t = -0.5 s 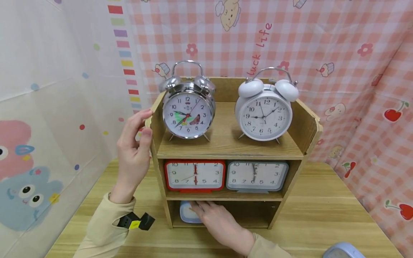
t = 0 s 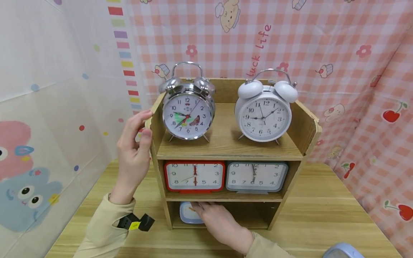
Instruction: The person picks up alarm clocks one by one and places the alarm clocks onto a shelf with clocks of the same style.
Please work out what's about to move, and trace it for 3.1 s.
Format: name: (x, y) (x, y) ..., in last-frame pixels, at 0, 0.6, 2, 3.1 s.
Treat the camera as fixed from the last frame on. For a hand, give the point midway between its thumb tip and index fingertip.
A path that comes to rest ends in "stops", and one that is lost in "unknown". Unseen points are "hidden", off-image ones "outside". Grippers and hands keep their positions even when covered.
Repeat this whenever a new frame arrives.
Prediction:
right hand: (196, 205) (195, 205) (238, 228) (296, 221)

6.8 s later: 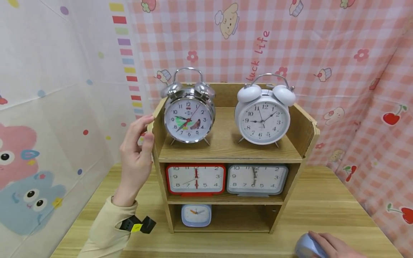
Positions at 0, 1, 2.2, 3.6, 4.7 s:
small periwinkle blue alarm clock: hidden (277, 240) (248, 224) (244, 217) (244, 216)

